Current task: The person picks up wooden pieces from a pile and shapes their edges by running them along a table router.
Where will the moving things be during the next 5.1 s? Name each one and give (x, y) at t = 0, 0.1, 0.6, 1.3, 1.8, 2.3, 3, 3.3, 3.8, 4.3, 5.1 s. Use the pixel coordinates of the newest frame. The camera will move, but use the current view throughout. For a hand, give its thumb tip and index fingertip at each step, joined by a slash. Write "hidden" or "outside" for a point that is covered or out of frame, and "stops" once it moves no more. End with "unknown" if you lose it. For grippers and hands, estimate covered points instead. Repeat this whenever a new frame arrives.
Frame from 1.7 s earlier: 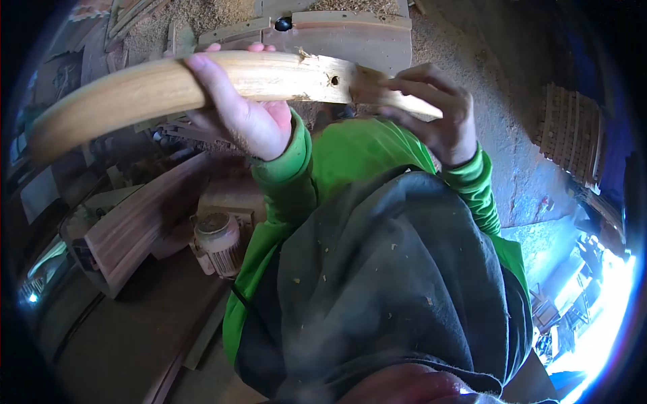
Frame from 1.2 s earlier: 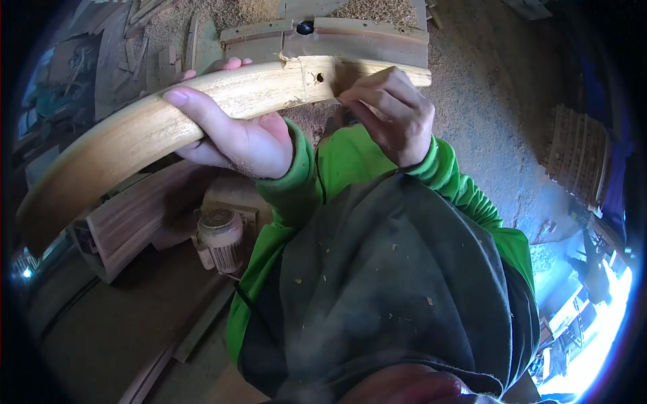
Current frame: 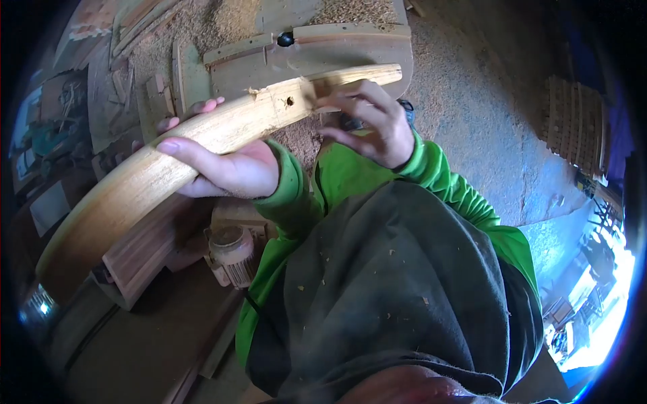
curved yellowish wooden piece with a hole: (231, 125) (229, 128) (227, 121) (232, 127) (232, 128) (231, 129) (232, 130) (230, 121) (439, 61) (448, 40) outside
left hand: (154, 148)/(164, 129) (155, 147)/(164, 128) (151, 143)/(162, 127) (161, 159)/(173, 144) (160, 154)/(172, 142) (159, 144)/(167, 133) (164, 148)/(174, 134) (139, 153)/(122, 120) (450, 32)/(438, 26) (438, 69)/(428, 64) (435, 73)/(421, 68)
right hand: (330, 131)/(327, 104) (324, 129)/(320, 111) (337, 98)/(331, 94) (325, 123)/(319, 111) (323, 125)/(322, 121) (332, 124)/(328, 110) (331, 128)/(331, 103) (370, 109)/(370, 47) (469, 141)/(481, 130) (483, 67)/(492, 67) (467, 94)/(469, 88)

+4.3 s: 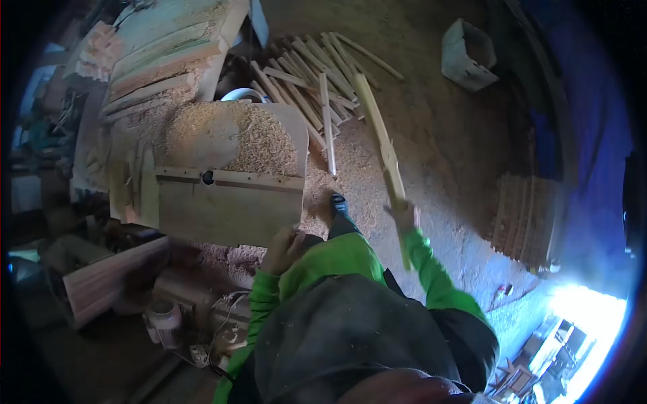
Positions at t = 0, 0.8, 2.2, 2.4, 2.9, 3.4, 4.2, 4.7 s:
curved yellowish wooden piece with a hole: (387, 157) (362, 53) stops
curved pinkish-tan wooden piece with a hole: (162, 70) (162, 70) (162, 70) (162, 70) (162, 70) (148, 78) (71, 135) (77, 291)
left hand: (301, 237)/(299, 228) (297, 240)/(292, 232) (171, 227)/(176, 230) (167, 206)/(168, 210) (171, 206)/(172, 210) (167, 205)/(168, 211) (172, 205)/(171, 204) (105, 185)/(116, 156)
right hand: (384, 208)/(398, 205) (383, 221)/(388, 214) (385, 187)/(388, 186) (387, 176)/(389, 175) (272, 55)/(282, 50) (221, 60)/(230, 37) (127, 38)/(117, 35) (308, 243)/(248, 191)

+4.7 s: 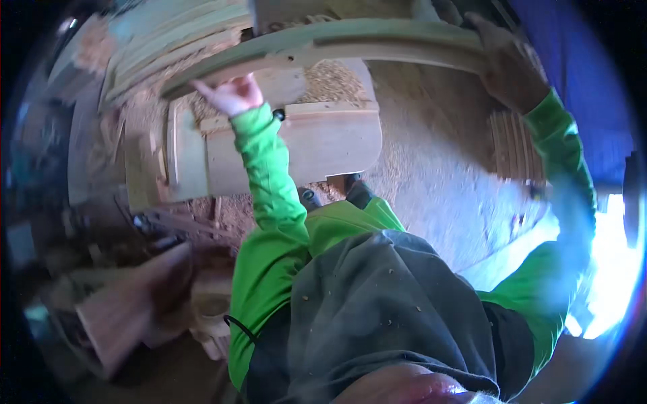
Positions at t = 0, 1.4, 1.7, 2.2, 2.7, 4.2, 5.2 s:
curved pinkish-tan wooden piece with a hole: (323, 40) (414, 109) (358, 173) (347, 202) (355, 175) (367, 201) (310, 268)
left hand: (183, 87)/(199, 59) (508, 116)/(465, 70) (480, 192)/(421, 128) (435, 210)/(354, 189) (426, 187)/(347, 176) (312, 210)/(322, 199) (275, 274)/(283, 273)
right hand: (495, 54)/(479, 22) (478, 183)/(478, 177) (598, 194)/(593, 171) (618, 165)/(619, 158) (614, 198)/(609, 169) (418, 202)/(416, 185) (347, 244)/(354, 234)

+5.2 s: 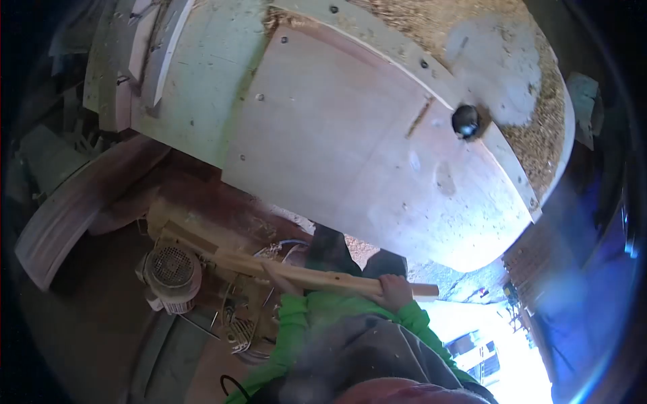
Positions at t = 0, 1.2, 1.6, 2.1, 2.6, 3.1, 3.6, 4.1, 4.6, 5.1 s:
curved pinkish-tan wooden piece with a hole: (308, 278) (389, 321) (504, 298) (511, 260) (529, 250) (533, 241) (532, 237) (528, 231) (515, 212) (506, 198)
left hand: (264, 266)/(273, 258) (309, 305)/(320, 275) (479, 307)/(476, 275) (477, 207)/(453, 206) (506, 208)/(490, 207) (499, 199)/(486, 198) (489, 190)/(476, 188) (471, 174)/(458, 172) (426, 136)/(410, 134) (389, 104)/(382, 103)
right hand: (368, 295)/(382, 284) (416, 325)/(429, 308) (506, 310)/(521, 303) (517, 286)/(533, 283) (530, 269)/(544, 264) (538, 269)/(547, 262) (537, 265)/(544, 259) (535, 262)/(544, 256) (531, 257)/(540, 252) (526, 250)/(533, 245)

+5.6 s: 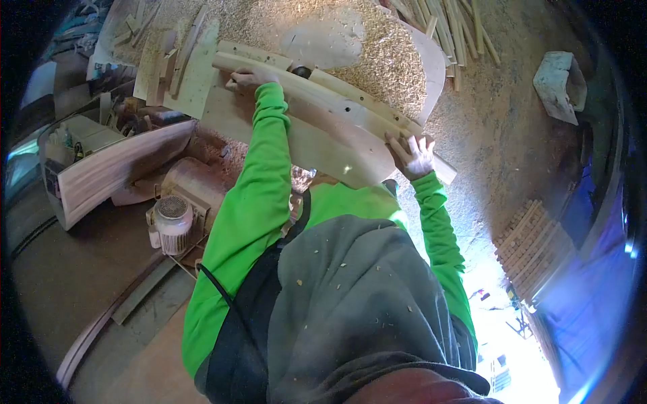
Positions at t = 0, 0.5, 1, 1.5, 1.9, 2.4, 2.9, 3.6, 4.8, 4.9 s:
curved pinkish-tan wooden piece with a hole: (331, 101) (302, 88) (289, 80) (293, 85) (316, 132) (404, 171) (416, 150) (401, 140) (357, 113) (347, 109)
left hand: (238, 73)/(241, 75) (211, 56)/(207, 69) (210, 51)/(204, 57) (220, 44)/(198, 60) (219, 82)/(216, 80) (338, 112)/(304, 106) (336, 106)/(320, 108) (318, 94)/(303, 96) (251, 73)/(246, 73) (244, 73)/(239, 73)
right hand: (393, 147)/(388, 135) (362, 128)/(351, 112) (342, 120)/(336, 102) (349, 134)/(361, 115) (379, 182)/(401, 167) (455, 222)/(468, 220) (475, 201)/(485, 199) (463, 194)/(466, 186) (422, 164)/(423, 154) (416, 161)/(416, 148)

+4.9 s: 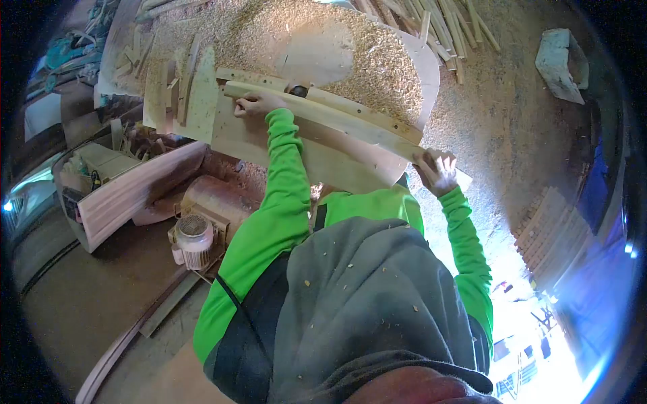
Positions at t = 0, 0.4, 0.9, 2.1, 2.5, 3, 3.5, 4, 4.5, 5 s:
curved pinkish-tan wooden piece with a hole: (346, 123) (321, 115) (300, 105) (446, 355) (434, 206) (435, 177) (434, 162) (408, 153) (389, 143) (363, 131)
left hand: (244, 97)/(241, 97) (219, 91)/(221, 93) (203, 78)/(195, 83) unknown
right hand: (418, 167)/(416, 155) (386, 151)/(381, 137) (358, 138)/(347, 122) (486, 273)/(504, 276) (493, 278)/(518, 272) (479, 224)/(494, 214) (483, 204)/(496, 191) (470, 195)/(473, 186) (458, 189)/(458, 178) (439, 178)/(439, 168)

